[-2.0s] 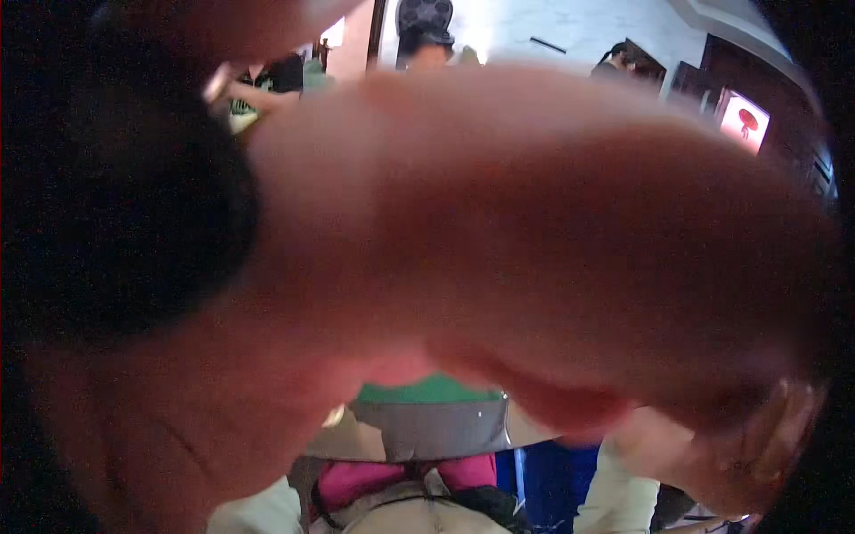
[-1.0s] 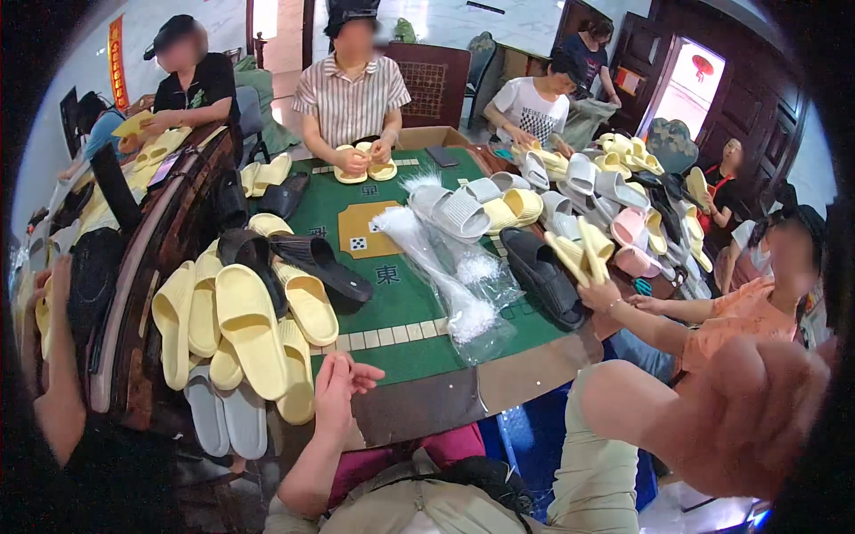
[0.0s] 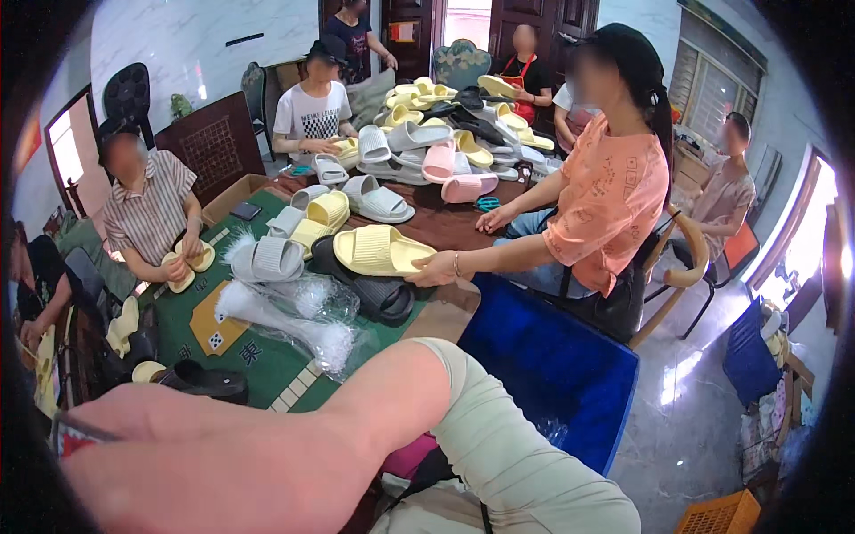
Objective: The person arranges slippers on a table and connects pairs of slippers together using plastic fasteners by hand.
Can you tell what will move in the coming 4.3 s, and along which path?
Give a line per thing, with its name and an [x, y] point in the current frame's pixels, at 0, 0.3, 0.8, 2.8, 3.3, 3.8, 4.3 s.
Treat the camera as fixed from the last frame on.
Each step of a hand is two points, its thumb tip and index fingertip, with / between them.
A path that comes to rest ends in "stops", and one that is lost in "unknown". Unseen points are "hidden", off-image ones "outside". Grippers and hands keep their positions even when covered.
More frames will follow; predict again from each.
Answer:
red lighter: [83, 435] [95, 431] hidden [331, 494] [336, 508] [350, 490] [276, 473]
left hand: [272, 451]/[281, 449] [273, 461]/[282, 461] [267, 462]/[275, 461] [282, 464]/[287, 464] stops
right hand: outside/[168, 527] [100, 485]/outside unknown

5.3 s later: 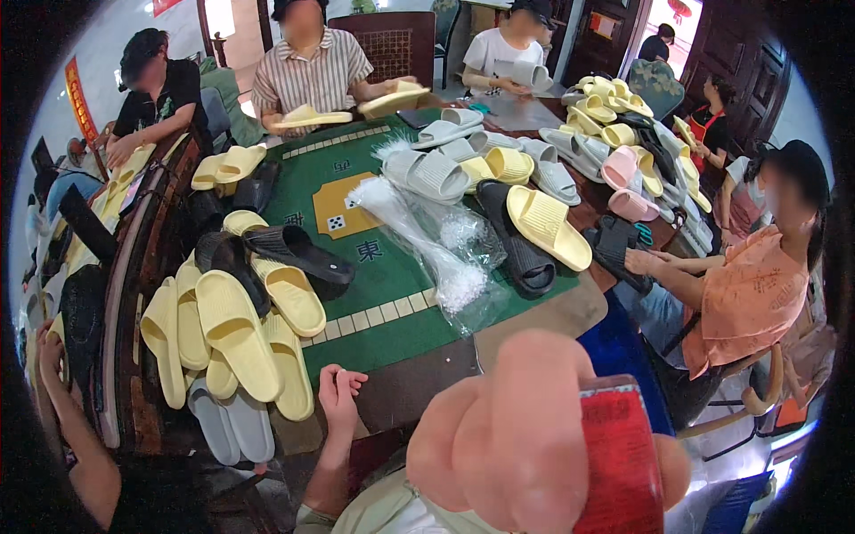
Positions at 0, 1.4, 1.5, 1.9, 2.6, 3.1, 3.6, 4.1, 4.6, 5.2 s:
red lighter: [619, 461] [391, 384] [390, 387] [386, 387] [381, 387] [389, 382] [399, 397] [390, 397] [306, 403] [160, 368]
left hand: [341, 370]/[346, 372] [351, 372]/[350, 361] [354, 373]/[350, 363] [359, 377]/[362, 362] [358, 373]/[364, 359] [369, 386]/[367, 381] [370, 385]/[381, 407] [357, 395]/[366, 412] [295, 423]/[316, 440] [162, 376]/[167, 374]
right hand: [735, 412]/[575, 477] [388, 396]/[395, 377] [386, 396]/[396, 377] [399, 377]/[397, 393] [397, 378]/[391, 391] [401, 379]/[401, 383] [393, 407]/[396, 385] [386, 383]/[390, 389] [298, 397]/[294, 387] [388, 371]/[383, 377]

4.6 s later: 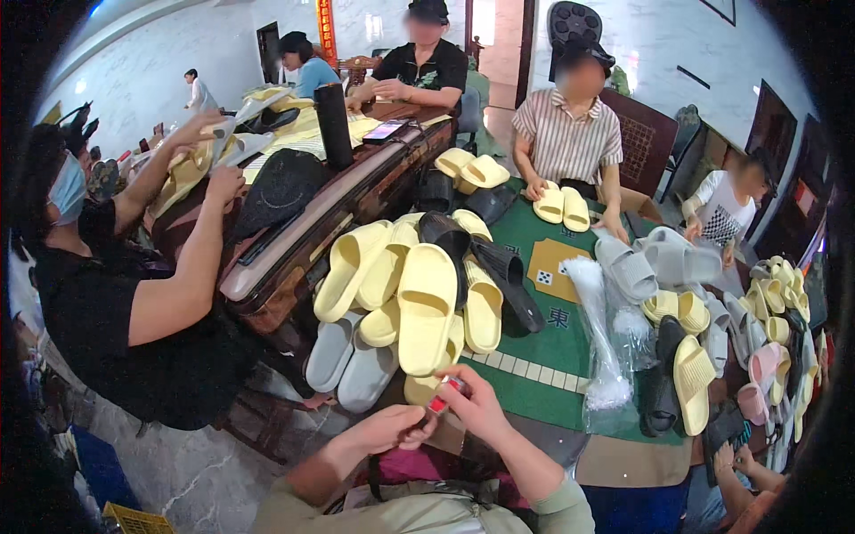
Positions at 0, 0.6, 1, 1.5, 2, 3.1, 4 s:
red lighter: [444, 396] [326, 277] [320, 278] hidden hidden hidden hidden
yellow slipper: [693, 383] [693, 383] [693, 383] [693, 383] [693, 383] [690, 378] [512, 395]
yellow slipper: hidden hidden hidden hidden hidden [702, 424] [538, 396]
left hand: [420, 404]/[424, 428] [320, 283]/[329, 286] [323, 280]/[326, 279] [315, 276]/[321, 271] [349, 295]/[350, 290] [496, 408]/[495, 406] [490, 403]/[476, 350]
right hand: [442, 388]/[442, 378] [516, 417]/[506, 419] [525, 421]/[517, 424] [527, 424]/[519, 426] [519, 427]/[513, 428] [670, 393]/[677, 398] [506, 427]/[509, 416]

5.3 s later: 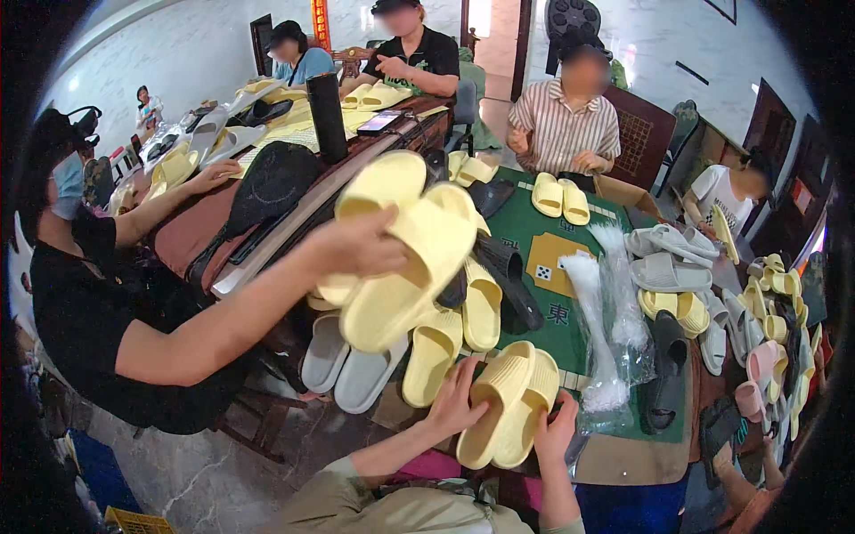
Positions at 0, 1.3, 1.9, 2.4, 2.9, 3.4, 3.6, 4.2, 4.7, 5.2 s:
yellow slipper: [492, 403] [492, 402] [492, 402] [486, 399] [481, 408] [468, 423] stops
yellow slipper: [529, 409] [528, 409] [528, 409] [526, 406] [536, 423] [535, 422] [532, 426] [523, 423] stops
left hand: [487, 397]/[477, 358] [301, 272]/[311, 271] [303, 274]/[305, 265] [394, 327]/[401, 311] [476, 393]/[512, 369] [530, 378]/[526, 361] [540, 366]/[531, 368] [532, 349]/[533, 350] stops
right hand: [543, 410]/[559, 393] [543, 411]/[557, 397] [544, 410]/[558, 397] [540, 409]/[556, 396] [550, 425]/[566, 409] [550, 424]/[566, 407] [546, 425]/[563, 410] [542, 364]/[543, 365] stops

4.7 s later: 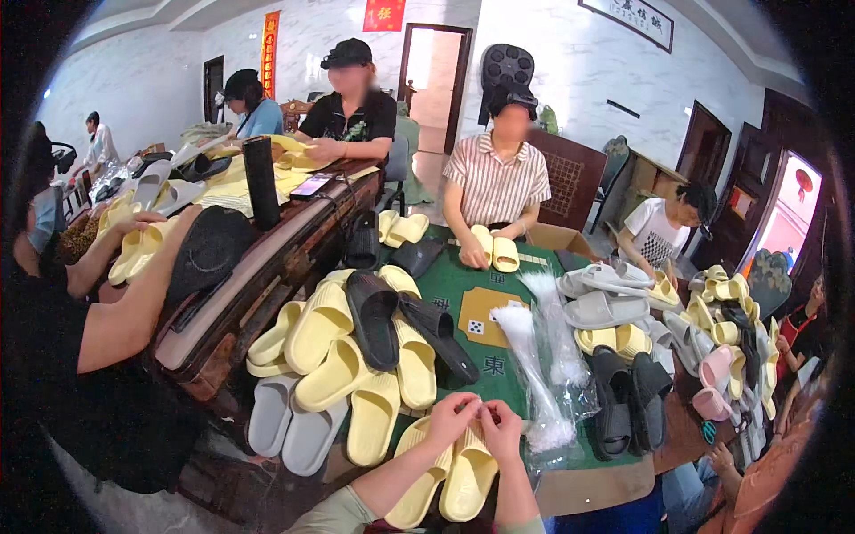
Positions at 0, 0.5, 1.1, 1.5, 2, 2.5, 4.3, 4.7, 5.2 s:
left hand: [478, 402]/[477, 397] [473, 401]/[474, 398] [473, 404]/[474, 403] [475, 406]/[476, 403] [478, 409]/[478, 408] [473, 406]/[474, 402] [468, 414]/[463, 401] [465, 485]/[464, 455] [466, 482]/[434, 470]

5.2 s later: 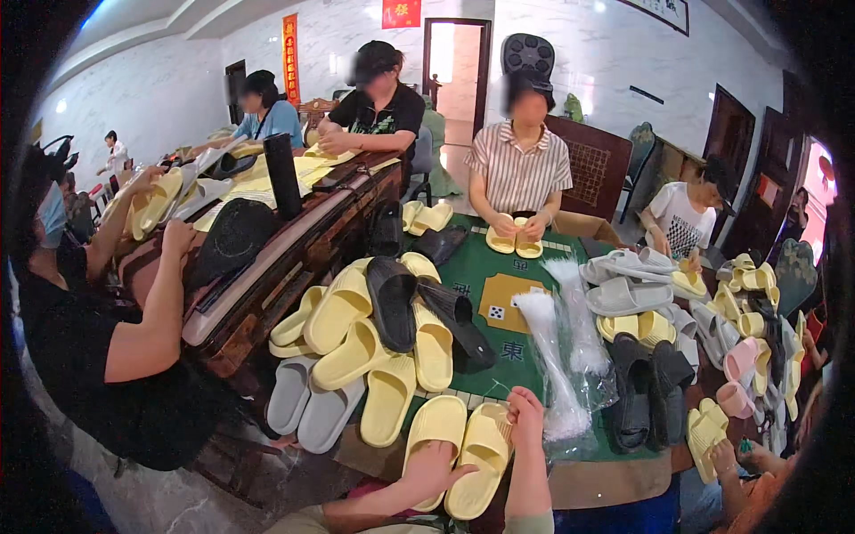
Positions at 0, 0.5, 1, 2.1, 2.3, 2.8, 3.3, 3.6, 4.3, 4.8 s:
yellow slipper: [433, 447] [416, 428] [329, 279] [358, 301] [358, 301] [358, 301] [358, 301] [358, 301] hidden hidden
yellow slipper: [481, 461] [465, 454] [385, 294] [403, 339] [403, 339] [403, 339] [403, 339] [403, 339] hidden hidden
black slipper: [669, 392] [669, 392] [669, 392] [669, 392] [670, 380] [706, 359] [477, 429] [436, 441] [437, 451] [441, 459]
black slipper: hidden hidden hidden hidden hidden [687, 369] [558, 437] [507, 415] [485, 440] [492, 461]
left hand: [475, 467]/[445, 454] [447, 451]/[429, 448] [364, 289]/[346, 298] [463, 414]/[463, 411] [466, 415]/[464, 413] [469, 413]/[468, 411] [452, 451]/[442, 390] [437, 435]/[426, 396] [434, 440]/[429, 410] [476, 417]/[470, 408]
right hand: [512, 395]/[513, 390] [527, 387]/[525, 387] [505, 391]/[502, 392] [653, 397]/[665, 393] [659, 391]/[672, 391] [679, 377]/[685, 392] [452, 456]/[472, 458] [452, 465]/[456, 453] [508, 428]/[514, 404] [516, 458]/[524, 435]

